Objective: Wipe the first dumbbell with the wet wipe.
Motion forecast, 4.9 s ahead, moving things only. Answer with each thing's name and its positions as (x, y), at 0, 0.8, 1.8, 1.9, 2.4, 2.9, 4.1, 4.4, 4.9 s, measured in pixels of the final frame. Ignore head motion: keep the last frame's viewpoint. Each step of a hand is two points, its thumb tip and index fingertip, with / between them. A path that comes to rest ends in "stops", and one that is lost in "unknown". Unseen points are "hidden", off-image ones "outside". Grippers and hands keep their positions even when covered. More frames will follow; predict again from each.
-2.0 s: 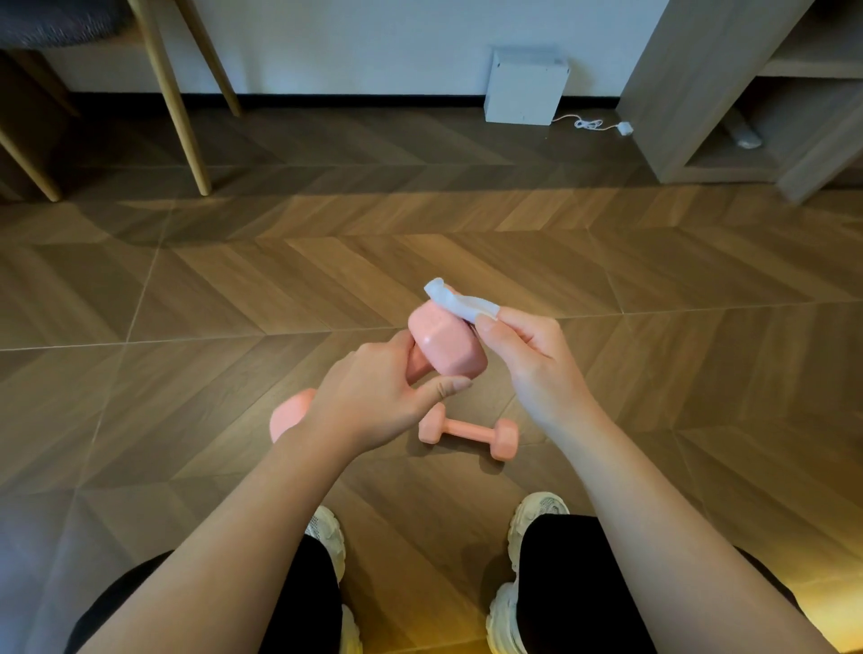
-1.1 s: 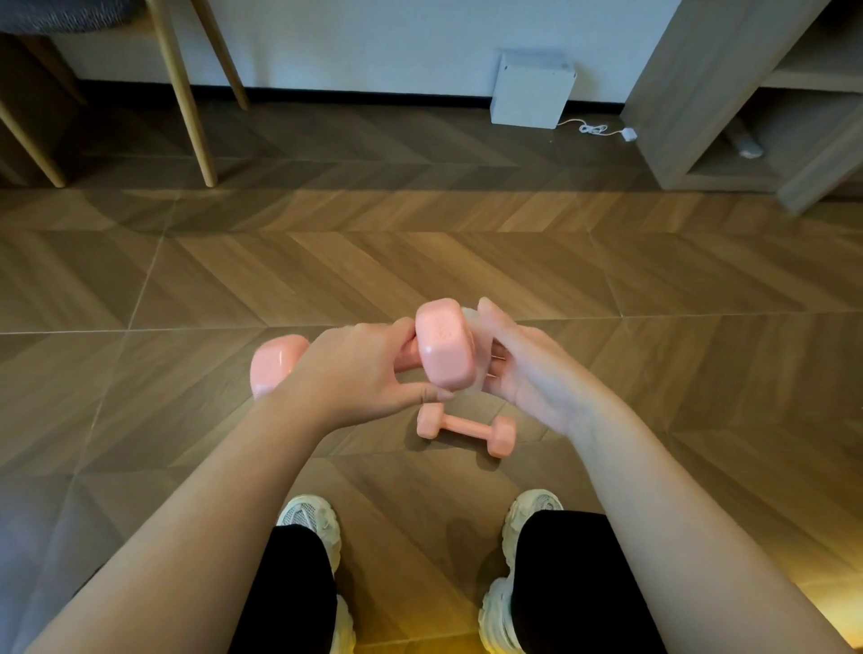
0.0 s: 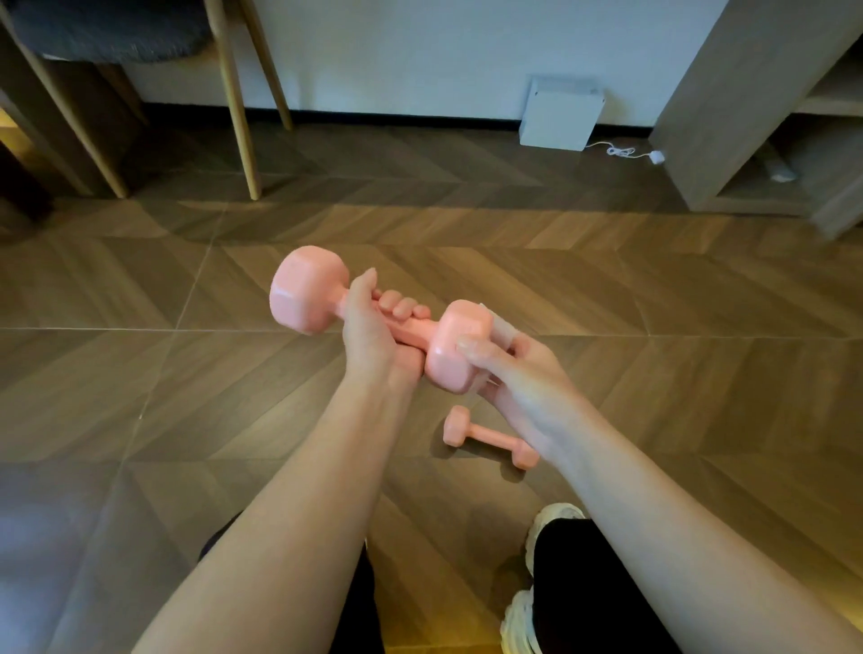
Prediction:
pink dumbbell: (384, 318) (378, 314) (402, 302) (391, 309) (386, 307) (385, 312) (388, 309) (390, 310) (393, 302)
white wet wipe: (498, 328) (460, 323) (473, 343) (465, 341) stops
left hand: (384, 268)/(379, 293) (384, 269)/(373, 291) (397, 249)/(395, 277) (386, 258)/(384, 289) (380, 264)/(376, 290) (382, 269)/(377, 293) (382, 266)/(376, 291) (385, 267)/(376, 293) (380, 247)/(384, 277)
right hand: (449, 338)/(448, 321) (432, 398)/(443, 308) (456, 342)/(451, 326) (454, 338)/(453, 322) (449, 340)/(445, 325) (441, 355)/(449, 320) (455, 340)/(460, 309) (451, 337)/(460, 310) (447, 354)/(450, 315)

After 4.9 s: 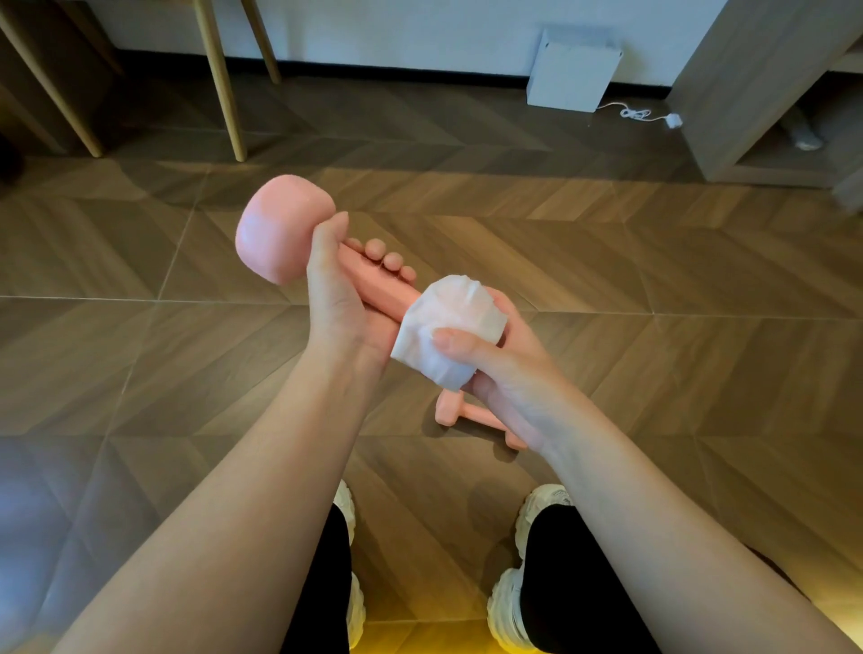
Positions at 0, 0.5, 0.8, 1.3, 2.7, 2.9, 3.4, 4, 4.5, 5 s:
pink dumbbell: (369, 281) (358, 289) (368, 287) (367, 285) (366, 293) (366, 291) (375, 298) (375, 299) (376, 289) (371, 296)
left hand: (356, 216)/(360, 252) (347, 229)/(342, 263) (360, 232)/(353, 263) (361, 230)/(356, 259) (350, 241)/(345, 268) (356, 240)/(349, 267) (371, 246)/(362, 273) (370, 252)/(360, 275) (368, 235)/(369, 265) (367, 246)/(361, 274)
right hand: (428, 344)/(437, 296) (420, 349)/(434, 288) (439, 347)/(442, 288) (449, 318)/(429, 308) (433, 340)/(437, 292) (435, 312)/(445, 292) (438, 325)/(445, 312) (441, 333)/(444, 303) (443, 329)/(440, 304) (422, 340)/(443, 298)

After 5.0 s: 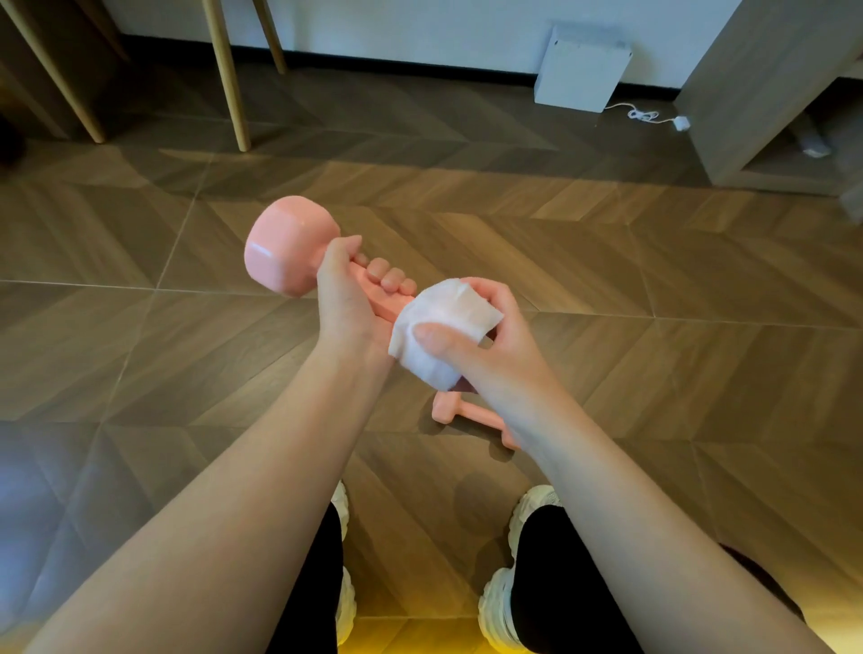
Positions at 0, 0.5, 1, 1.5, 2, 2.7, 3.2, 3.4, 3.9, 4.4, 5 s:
white wet wipe: (444, 328) (448, 313) (443, 325) (449, 320) (453, 311) (445, 318) (447, 318) (444, 330) (438, 329) (444, 319) (466, 306)
left hand: (367, 239)/(360, 267) (367, 238)/(357, 264) (369, 227)/(360, 261) (376, 235)/(362, 266) (355, 220)/(355, 252) (362, 228)/(355, 262) (361, 228)/(351, 262) (365, 221)/(361, 255) (368, 236)/(358, 264) (366, 233)/(354, 264) (368, 227)/(355, 255)
right hand: (419, 335)/(442, 294) (436, 308)/(442, 287) (423, 332)/(438, 295) (433, 314)/(446, 294) (441, 308)/(435, 290) (419, 324)/(441, 282) (433, 315)/(433, 288) (426, 340)/(436, 292) (414, 342)/(438, 286) (426, 317)/(436, 286) (460, 304)/(438, 289)

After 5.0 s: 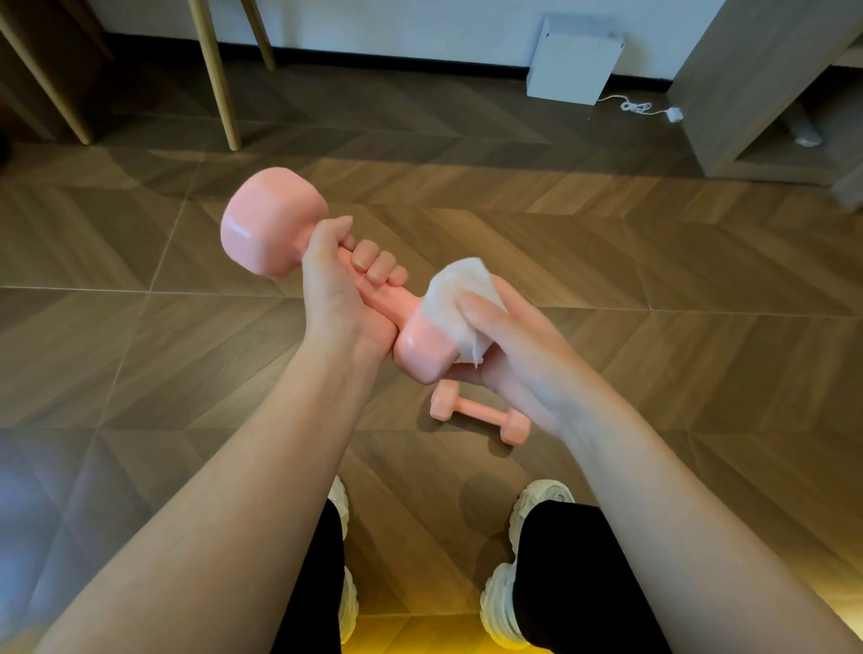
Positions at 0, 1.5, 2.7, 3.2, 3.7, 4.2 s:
pink dumbbell: (360, 279) (437, 298) (428, 291) (435, 304) (433, 313) (419, 315)
white wet wipe: (461, 303) (458, 357) (456, 347) (461, 347) (458, 350) (450, 359)
left hand: (361, 225)/(348, 254) (440, 205)/(460, 257) (384, 177)/(459, 259) (357, 189)/(486, 237) (360, 196)/(485, 252) (339, 190)/(460, 277)
right hand: (455, 301)/(432, 287) (438, 356)/(413, 358) (447, 336)/(436, 351) (447, 337)/(434, 353) (440, 345)/(437, 355) (438, 354)/(436, 371)

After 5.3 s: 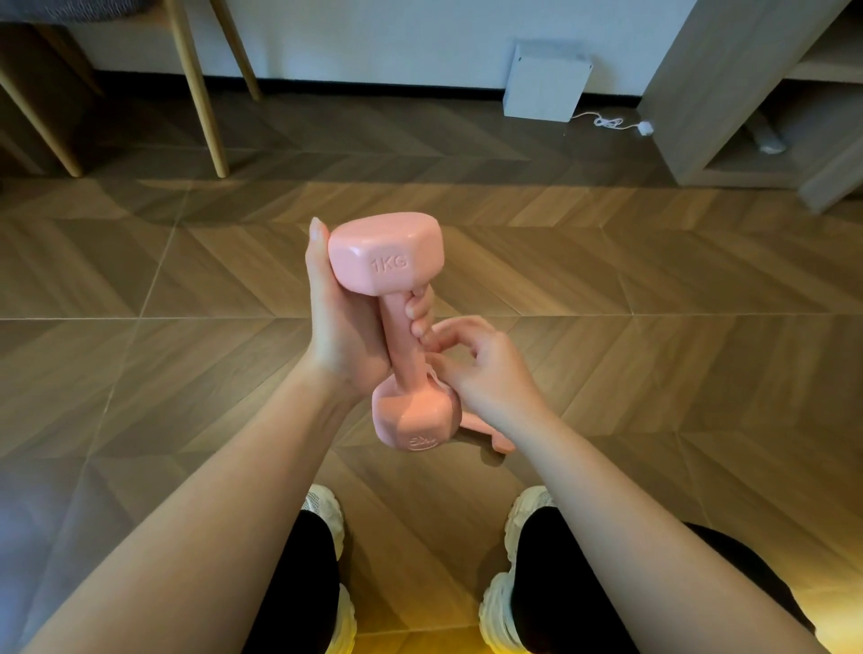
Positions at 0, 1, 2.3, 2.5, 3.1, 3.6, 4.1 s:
pink dumbbell: (403, 338) (388, 328) (416, 336) (412, 338) (414, 340) (436, 342) (503, 292)
white wet wipe: (434, 373) (458, 330) (424, 357) (427, 375) (412, 383) (432, 344) (508, 294)
left hand: (324, 218)/(433, 283) (322, 212)/(416, 254) (355, 226)/(432, 251) (351, 225)/(429, 251) (362, 225)/(438, 251) (412, 239)/(449, 287) (461, 311)/(474, 336)
right hand: (419, 356)/(421, 347) (474, 326)/(464, 322) (407, 357)/(417, 361) (434, 373)/(403, 382) (392, 378)/(401, 372) (417, 334)/(421, 347) (487, 284)/(482, 280)

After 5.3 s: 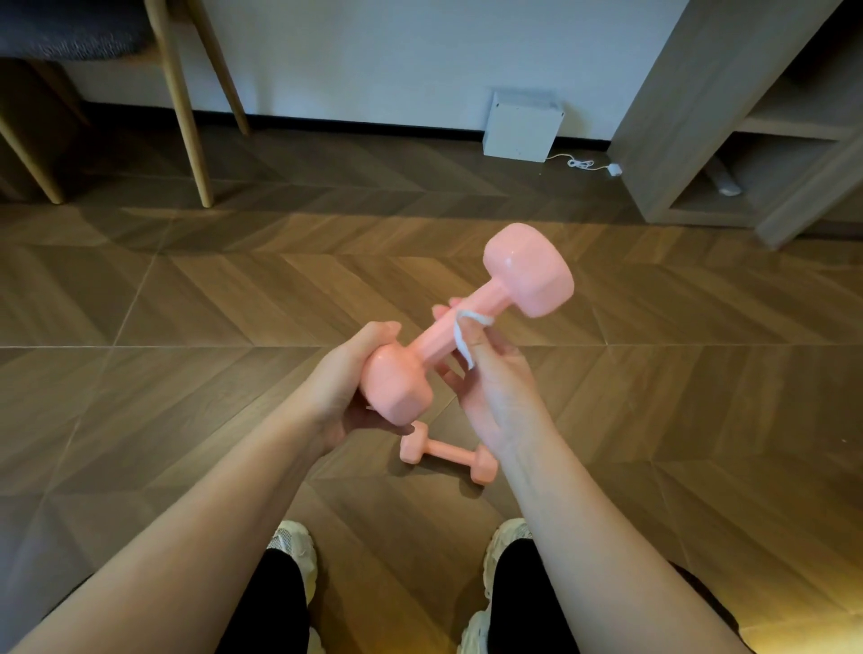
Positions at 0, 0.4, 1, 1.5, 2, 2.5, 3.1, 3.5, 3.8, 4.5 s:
pink dumbbell: (462, 324) (466, 316) (474, 321) (490, 327) (478, 329) (489, 331) (489, 331) (484, 322) stops
white wet wipe: (468, 332) (439, 351) (493, 309) (506, 309) (475, 325) (500, 314) (510, 315) (459, 337) (448, 342) (502, 311)
left hand: (404, 326)/(412, 358) (404, 323)/(411, 344) (434, 351)/(409, 324) (441, 330)/(450, 369) (445, 353)/(411, 332) (427, 329)/(448, 370) (441, 350)/(422, 325) (424, 330)/(414, 329) (400, 313)/(448, 346) (443, 368)/(409, 298)
right hand: (458, 319)/(444, 307) (419, 340)/(413, 326) (503, 301)/(488, 296) (523, 296)/(499, 295) (483, 318)/(471, 314) (511, 305)/(496, 304) (527, 299)/(513, 307) (439, 333)/(443, 329) (424, 339)/(424, 331) (520, 293)/(503, 296)

